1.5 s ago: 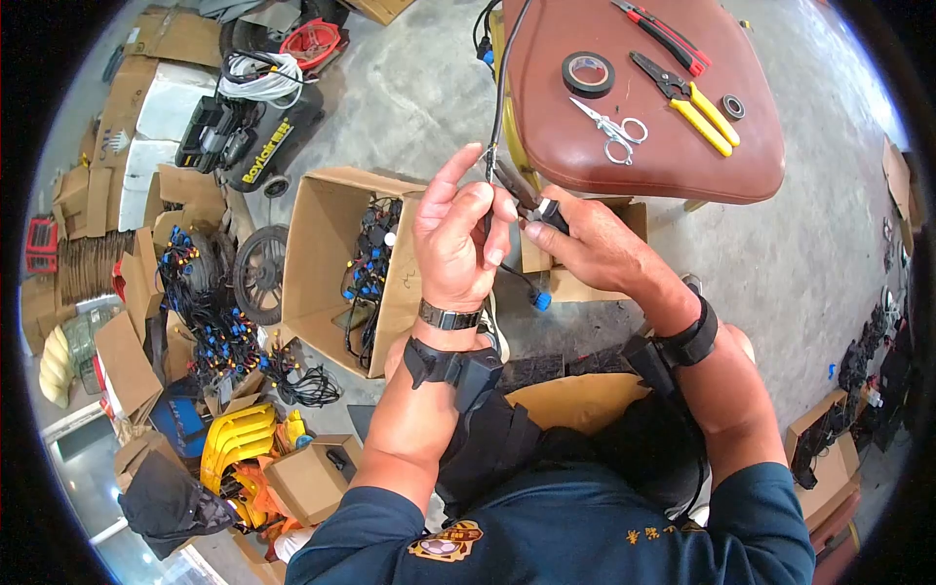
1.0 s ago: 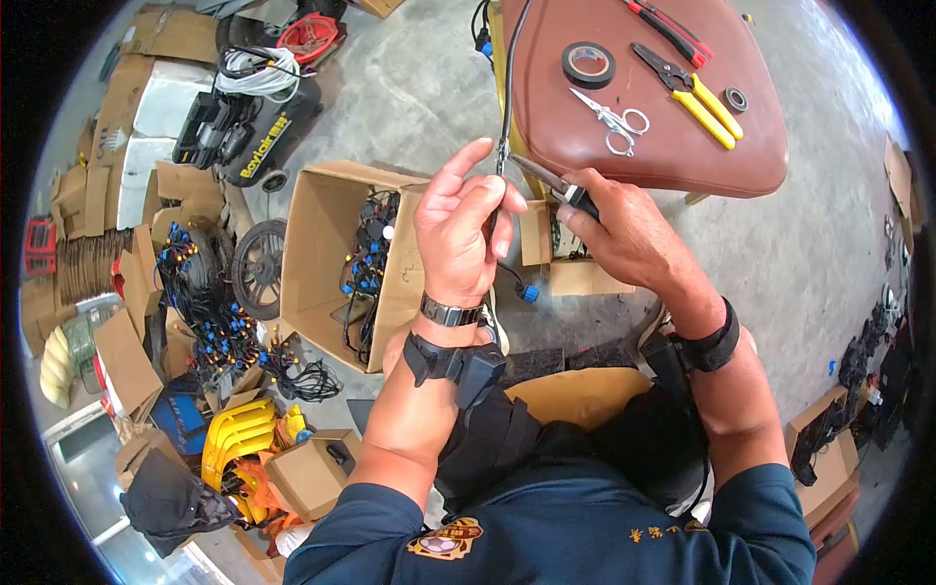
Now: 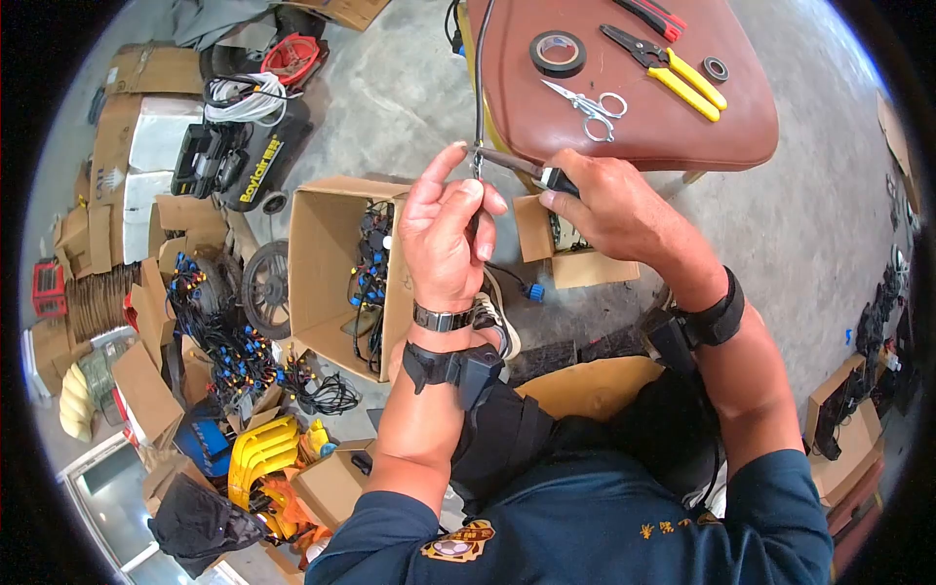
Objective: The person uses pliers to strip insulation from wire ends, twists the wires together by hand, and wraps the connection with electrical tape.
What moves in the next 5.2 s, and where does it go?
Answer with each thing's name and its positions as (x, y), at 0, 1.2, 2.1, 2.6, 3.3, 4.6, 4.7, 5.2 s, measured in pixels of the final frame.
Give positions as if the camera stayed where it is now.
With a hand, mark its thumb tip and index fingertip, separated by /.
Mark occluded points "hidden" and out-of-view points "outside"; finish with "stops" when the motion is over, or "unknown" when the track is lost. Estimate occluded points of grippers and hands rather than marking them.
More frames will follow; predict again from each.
black cable with blue connector: (478, 149) (477, 155) (481, 150) (480, 156) (496, 160) (522, 167) (518, 164) (505, 166)
black and grey handled pliers: (544, 174) (537, 195) (544, 175) (566, 188) (615, 103) (636, 91) stops
black electrical tape roll: (557, 54) (557, 54) (557, 54) (557, 54) (557, 54) (572, 41) (573, 35) (578, 186)
left hand: (469, 183)/(461, 147) (473, 184)/(461, 150) (479, 185)/(464, 152) (479, 188)/(477, 159) (489, 190)/(499, 167) (511, 196)/(535, 184) (514, 201)/(536, 184) (533, 206)/(531, 181)
right hand: (551, 201)/(562, 178) (546, 218)/(558, 193) (549, 200)/(563, 182) (573, 209)/(578, 182) (625, 127)/(629, 78) (586, 61)/(572, 39) (588, 53)/(574, 34) (608, 159)/(582, 168)

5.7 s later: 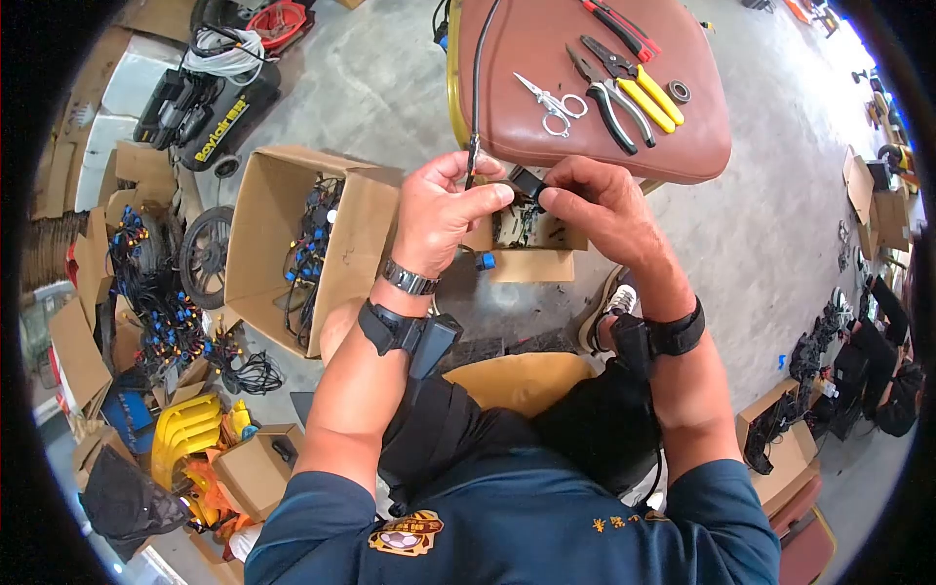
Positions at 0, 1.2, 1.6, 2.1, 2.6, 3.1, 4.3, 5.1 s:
black cable with blue connector: (474, 143) (468, 142) (461, 140) (457, 140) (464, 141) (453, 138) (462, 145) (443, 137)
black electrical tape roll: (531, 186) (515, 197) (513, 201) (528, 201) (489, 239) (490, 224) (521, 211) (516, 192)
left hand: (504, 191)/(497, 168) (490, 188)/(488, 152) (485, 187)/(480, 147) (481, 187)/(474, 150) (486, 190)/(480, 156) (476, 183)/(469, 150) (492, 184)/(487, 160) (482, 173)/(468, 148)
right hand: (546, 198)/(552, 196) (518, 214)/(543, 211) (524, 218)/(548, 215) (546, 206)/(557, 202) (505, 218)/(496, 209) (495, 227)/(491, 193) (509, 205)/(507, 188) (523, 194)/(521, 190)

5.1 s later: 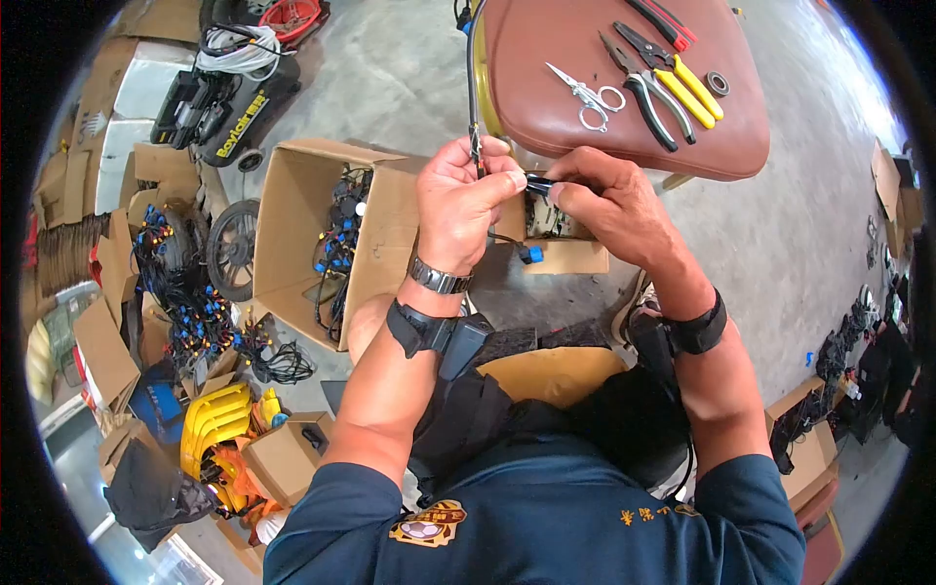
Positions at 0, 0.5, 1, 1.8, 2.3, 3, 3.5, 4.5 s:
black cable with blue connector: (475, 135) (489, 140) (504, 138) (522, 141) (528, 144) (526, 142) (532, 145) (533, 147)
black electrical tape roll: (553, 190) (572, 193) (579, 171) (569, 177) (569, 178) (568, 179) (569, 186) (569, 187)
left hand: (518, 173)/(502, 146) (529, 178)/(513, 153) (500, 174)/(512, 155) (508, 162)/(519, 174) (521, 177)/(524, 177) (511, 179)/(525, 144) (514, 182)/(527, 167) (517, 185)/(529, 168)
right hand: (562, 196)/(560, 191) (565, 192)/(560, 191) (573, 156)/(571, 162) (557, 159)/(553, 164) unknown

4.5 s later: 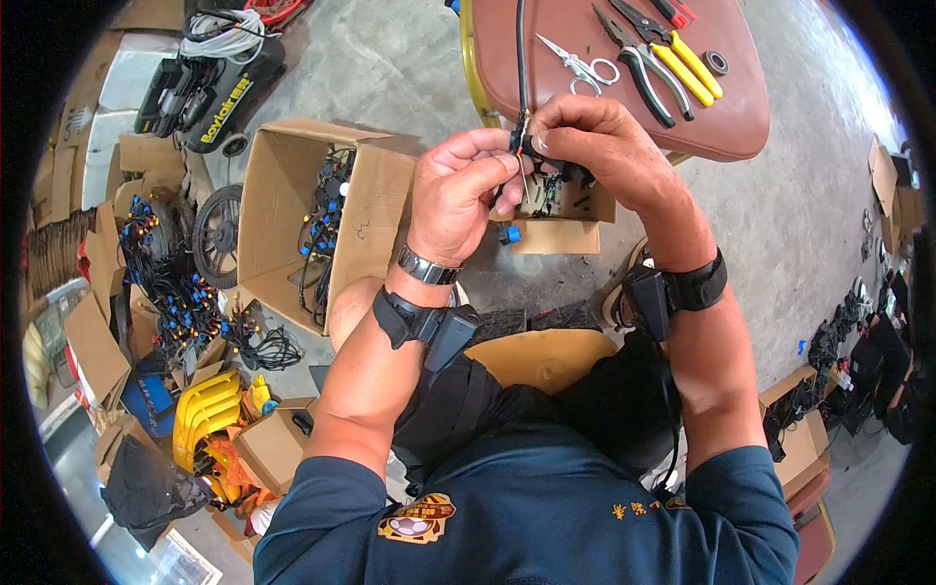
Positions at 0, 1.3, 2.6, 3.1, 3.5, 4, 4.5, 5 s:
black cable with blue connector: (524, 120) (515, 107) (536, 92) (566, 60) (536, 123) (520, 119) (515, 111) (513, 109)
black electrical tape roll: (562, 162) (547, 166) (520, 155) (508, 147) (493, 126) (453, 121) (447, 111) (438, 108)
left hand: (506, 159)/(519, 142) (494, 152)/(502, 122) (487, 161)/(509, 141) (500, 164)/(526, 135) (513, 165)/(511, 143) (504, 146)/(497, 142) (491, 138)/(488, 132) (485, 132)/(485, 131)
right hand: (545, 144)/(538, 147) (531, 136)/(515, 137) (529, 214)/(509, 129) (533, 187)/(510, 116) (508, 167)/(516, 115) (534, 72)/(530, 48) (530, 121)/(507, 108) (511, 129)/(496, 121)

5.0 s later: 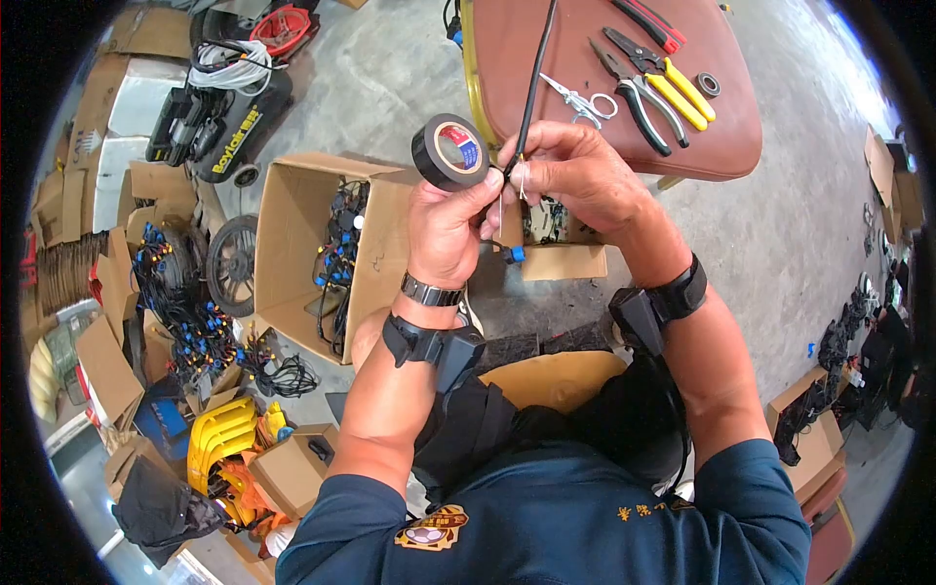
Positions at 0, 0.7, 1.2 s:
right hand: (518, 173)/(505, 165) (515, 171)/(504, 164) (513, 173)/(479, 145)

